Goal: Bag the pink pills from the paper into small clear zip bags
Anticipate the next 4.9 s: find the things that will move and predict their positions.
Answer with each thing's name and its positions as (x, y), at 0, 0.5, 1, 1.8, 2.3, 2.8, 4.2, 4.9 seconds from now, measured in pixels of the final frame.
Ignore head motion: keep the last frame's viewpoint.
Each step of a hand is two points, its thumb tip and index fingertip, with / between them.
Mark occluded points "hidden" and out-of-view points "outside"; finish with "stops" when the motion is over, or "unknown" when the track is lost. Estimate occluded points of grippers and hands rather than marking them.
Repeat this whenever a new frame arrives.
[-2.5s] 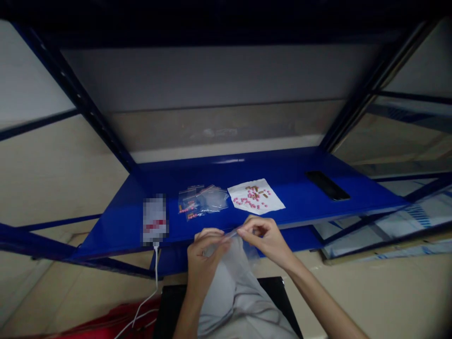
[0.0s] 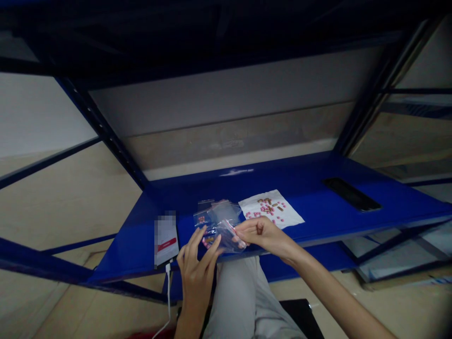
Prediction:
small clear zip bag: (230, 235) (231, 247) (244, 245) (233, 254) (237, 259) (242, 265) (274, 198) (278, 198)
clear zip bag with pink pills: (214, 236) (211, 228) stops
left hand: (218, 250)/(221, 238) (231, 259)/(229, 275) (245, 255)/(246, 275) (235, 252)/(243, 264) (234, 257)/(238, 272) (231, 273)/(230, 293) (268, 209)/(273, 209) (266, 207)/(270, 200)
right hand: (238, 235)/(231, 233) (243, 263)/(235, 241) (250, 277)/(246, 249) (246, 258)/(239, 256) (250, 256)/(242, 237) (252, 261)/(247, 240) (290, 200)/(288, 196) (293, 200)/(291, 196)

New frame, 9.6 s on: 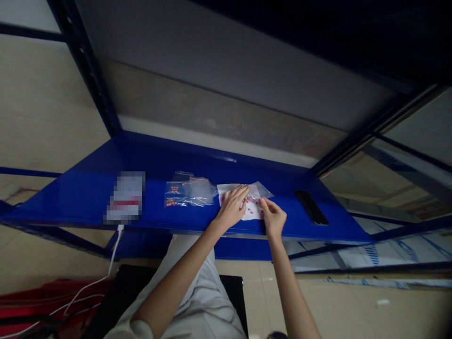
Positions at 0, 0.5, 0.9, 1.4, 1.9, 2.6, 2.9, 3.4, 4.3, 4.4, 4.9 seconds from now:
small clear zip bag: (259, 192) (262, 190) (259, 192) (258, 191) (258, 192) (262, 191) (267, 189) (239, 201) (215, 223) (213, 220) (212, 221)
left hand: (245, 202)/(252, 189) (245, 202)/(253, 193) (245, 203)/(252, 193) (241, 199)/(249, 196) (242, 200)/(249, 199) (241, 198)/(249, 198) (238, 198)/(251, 187) (236, 209)/(236, 194) (206, 213)/(209, 217) (206, 209)/(209, 214) (210, 212)/(210, 216)
right hand: (262, 200)/(261, 198) (263, 199)/(261, 199) (258, 201)/(260, 198) (259, 201)/(259, 200) (259, 200)/(259, 198) (260, 200)/(260, 198) (265, 199)/(277, 192) (246, 203)/(247, 182) (220, 210)/(216, 213) (218, 208)/(214, 210) (217, 210)/(218, 215)

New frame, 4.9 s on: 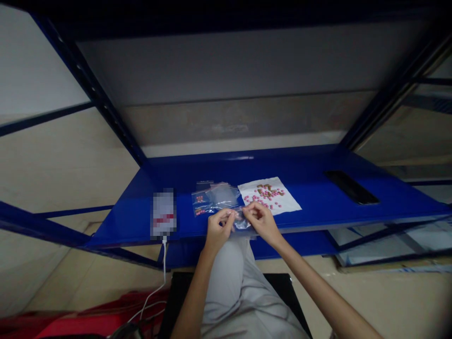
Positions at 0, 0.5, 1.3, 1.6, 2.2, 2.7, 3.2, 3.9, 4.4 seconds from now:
small clear zip bag: (241, 221) (242, 223) (240, 223) (240, 223) (239, 227) (240, 230) (240, 224) (240, 212) (217, 198)
left hand: (236, 213)/(238, 217) (236, 211)/(237, 212) (234, 211)/(236, 211) (233, 211)/(236, 212) (234, 212)/(236, 213) (235, 213)/(237, 216) (230, 209)/(233, 210) (202, 205)/(204, 199) (198, 213)/(198, 201)
right hand: (243, 210)/(246, 215) (242, 212)/(242, 213) (246, 211)/(240, 212) (245, 209)/(245, 215) (246, 211)/(245, 215) (244, 212)/(245, 218) (242, 215)/(237, 209) (246, 209)/(252, 198) (224, 194)/(226, 191)

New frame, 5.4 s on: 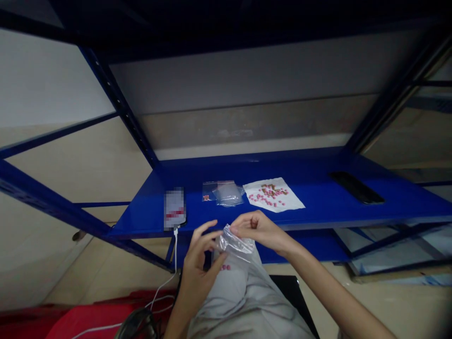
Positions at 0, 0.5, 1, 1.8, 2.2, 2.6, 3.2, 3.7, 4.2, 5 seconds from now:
clear zip bag with pink pills: (232, 250) (239, 240) (233, 235) (230, 232) (236, 237) (232, 230) (232, 229) (235, 229) (235, 235) (234, 242)
left hand: (223, 252)/(222, 234) (223, 234)/(217, 226) (246, 241)/(240, 251) (236, 233)/(233, 251) (231, 226)/(230, 249) (232, 231)/(239, 241) (229, 229)/(231, 239) (228, 235)/(230, 252) (234, 242)/(237, 256) (224, 248)/(227, 261)
right hand: (232, 231)/(229, 232) (244, 233)/(235, 204) (242, 239)/(238, 208) (238, 239)/(233, 202) (238, 238)/(232, 201) (236, 232)/(235, 198) (235, 231)/(228, 229) (245, 224)/(238, 221) (239, 241)/(231, 219) (240, 240)/(235, 221)

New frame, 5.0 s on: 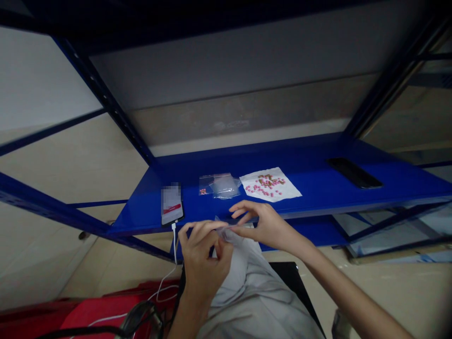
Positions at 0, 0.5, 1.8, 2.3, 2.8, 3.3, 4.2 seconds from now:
clear zip bag with pink pills: (227, 234) (232, 203) (273, 177) (275, 176) (275, 176) (277, 173) (284, 172)
left hand: (218, 240)/(221, 253) (223, 202)/(229, 221) (266, 185)/(263, 187) (266, 187)/(264, 189) (266, 186)/(264, 188) (266, 185)/(265, 188) (267, 186)/(267, 187)
right hand: (234, 231)/(230, 212) (247, 199)/(238, 195) (286, 177)/(287, 175) (288, 177)/(292, 172) (289, 176)/(291, 171) (277, 182)/(276, 179) (282, 179)/(283, 176)

